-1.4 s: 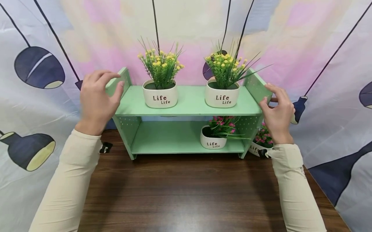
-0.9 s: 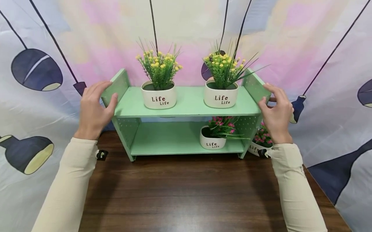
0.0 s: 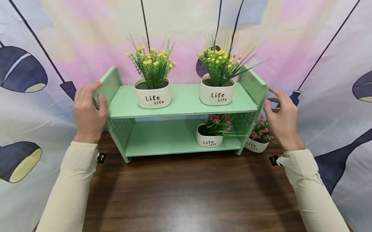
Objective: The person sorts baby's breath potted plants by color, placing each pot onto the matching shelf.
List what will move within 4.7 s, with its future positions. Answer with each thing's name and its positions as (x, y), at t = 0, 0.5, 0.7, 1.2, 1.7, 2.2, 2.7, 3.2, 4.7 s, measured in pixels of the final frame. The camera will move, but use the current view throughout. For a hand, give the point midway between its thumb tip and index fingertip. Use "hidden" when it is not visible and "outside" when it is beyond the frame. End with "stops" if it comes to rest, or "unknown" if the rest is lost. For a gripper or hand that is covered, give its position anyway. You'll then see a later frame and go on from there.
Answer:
white pot of pink baby's breath: (258, 137) (258, 137) (258, 137) (258, 137) (258, 138) (259, 139) (263, 144) (264, 150) (224, 161)
right hand: (264, 93) (274, 124) (268, 138) (256, 147) (256, 148) (255, 146) (261, 152) (262, 159) (232, 180)

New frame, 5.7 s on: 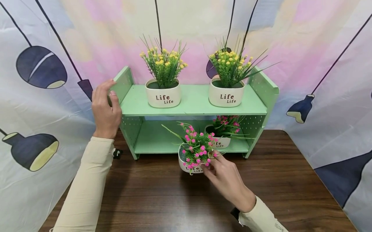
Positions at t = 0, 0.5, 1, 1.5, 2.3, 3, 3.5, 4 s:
white pot of pink baby's breath: (195, 155) (178, 152) (172, 146) (169, 141) (168, 136) stops
right hand: (200, 169) (184, 164) (174, 158) (171, 150) (168, 141) stops

